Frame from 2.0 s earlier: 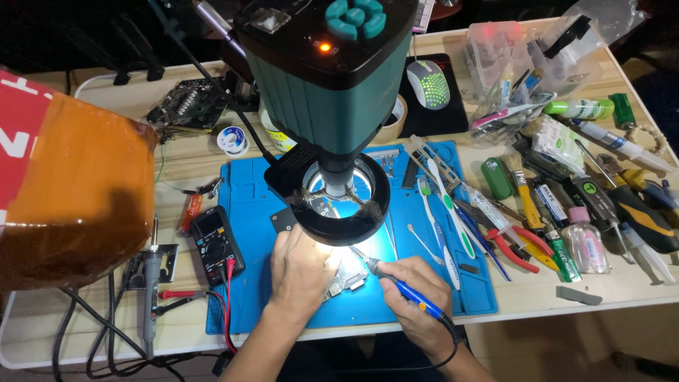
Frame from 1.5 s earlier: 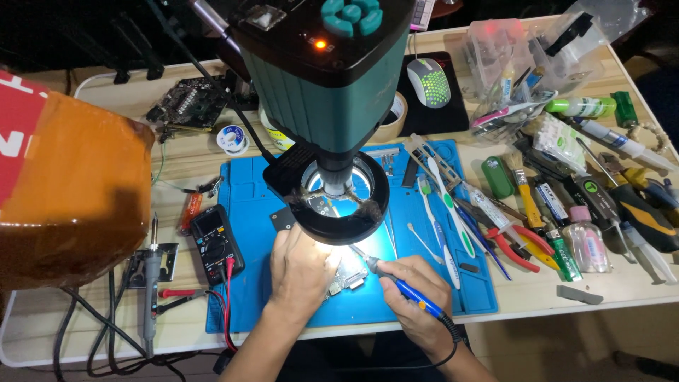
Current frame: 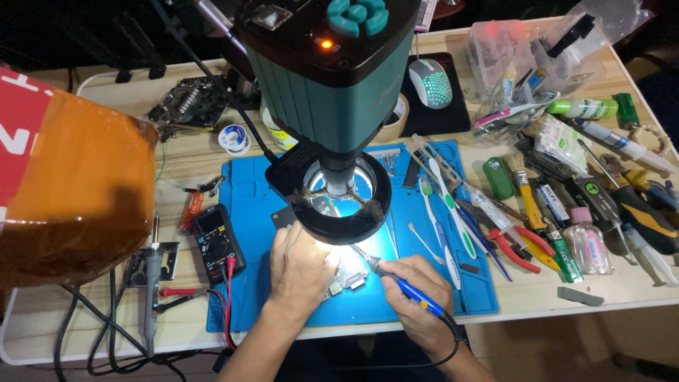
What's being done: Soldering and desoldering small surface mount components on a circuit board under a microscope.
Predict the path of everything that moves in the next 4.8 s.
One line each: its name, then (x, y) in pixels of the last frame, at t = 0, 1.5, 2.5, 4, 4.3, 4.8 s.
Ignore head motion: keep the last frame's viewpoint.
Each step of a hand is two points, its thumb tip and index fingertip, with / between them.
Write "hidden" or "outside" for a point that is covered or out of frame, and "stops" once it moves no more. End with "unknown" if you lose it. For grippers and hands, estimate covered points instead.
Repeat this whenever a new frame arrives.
blue soldering iron: (402, 284) (414, 285) (413, 275) stops
white desoldering wick spool: hidden (266, 275) (265, 299) stops
left hand: (329, 250)/(327, 250) (269, 258)/(267, 263) (141, 252)/(127, 226) (130, 220)/(106, 194) stops
right hand: (385, 279)/(381, 263) (395, 280)/(402, 261) (401, 274)/(409, 256) stops

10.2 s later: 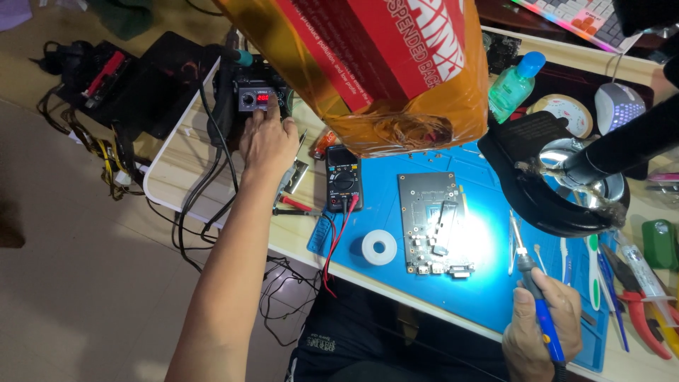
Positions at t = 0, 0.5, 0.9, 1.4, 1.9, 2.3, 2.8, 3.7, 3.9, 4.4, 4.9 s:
left hand: (288, 117)/(270, 92) (293, 117)/(271, 93) (289, 117)/(271, 91) (290, 116)/(270, 91) (286, 117)/(270, 91) (286, 122)/(270, 92) (287, 123)/(270, 92) (289, 123)/(271, 93) (288, 122)/(272, 92) (286, 122)/(270, 94) (405, 264)/(399, 229)
right hand: (523, 286)/(537, 274) (522, 286)/(538, 274) (522, 286)/(538, 274) (522, 285)/(538, 273) (523, 286)/(539, 274) (523, 285)/(540, 273) (524, 285)/(541, 273) (524, 285)/(540, 273) (524, 284)/(540, 273) (523, 285)/(539, 273) (513, 289)/(523, 274)

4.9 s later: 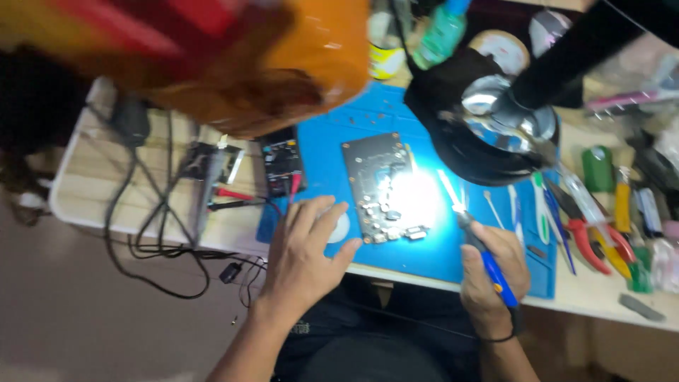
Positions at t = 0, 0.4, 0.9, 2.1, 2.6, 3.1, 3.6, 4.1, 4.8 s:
blue soldering iron: (484, 253) (485, 256) (492, 265) (489, 246) (495, 242) (490, 254) (459, 260) (457, 259) (453, 251)
white desoldering wick spool: (335, 226) hidden hidden hidden hidden (370, 186) (350, 174) (350, 162) (338, 155)
left hand: (357, 240)/(344, 205) (354, 218)/(354, 209) (437, 245)/(431, 252) (394, 188)/(400, 194) (397, 184)/(404, 191) (390, 176)/(395, 181) (373, 169)/(368, 172) (369, 157)/(365, 156) (362, 147)/(357, 146)
right hand: (467, 245)/(475, 228) (468, 242)/(471, 230) (465, 259)/(472, 235) (474, 237)/(473, 223) (478, 231)/(474, 221) (470, 243)/(477, 212) (433, 253)/(444, 230) (436, 247)/(441, 228) (439, 242)/(441, 227)

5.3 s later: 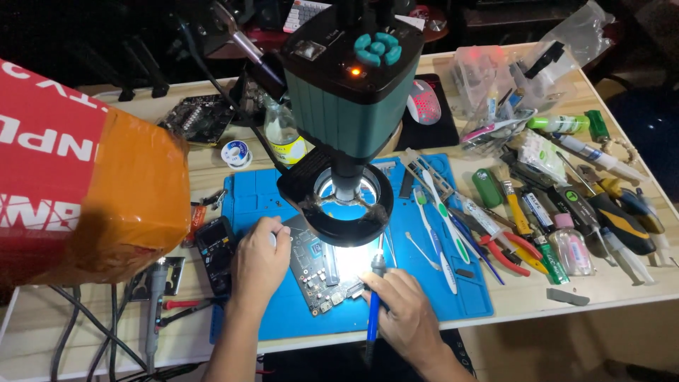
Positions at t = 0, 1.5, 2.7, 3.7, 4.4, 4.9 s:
blue soldering iron: (375, 297) (406, 279) (407, 285) stops
left hand: (284, 230)/(282, 234) (315, 263)/(320, 261) (324, 262)/(324, 266) stops
right hand: (363, 293)/(360, 277) (392, 273)/(385, 260) (394, 280)/(388, 271) stops

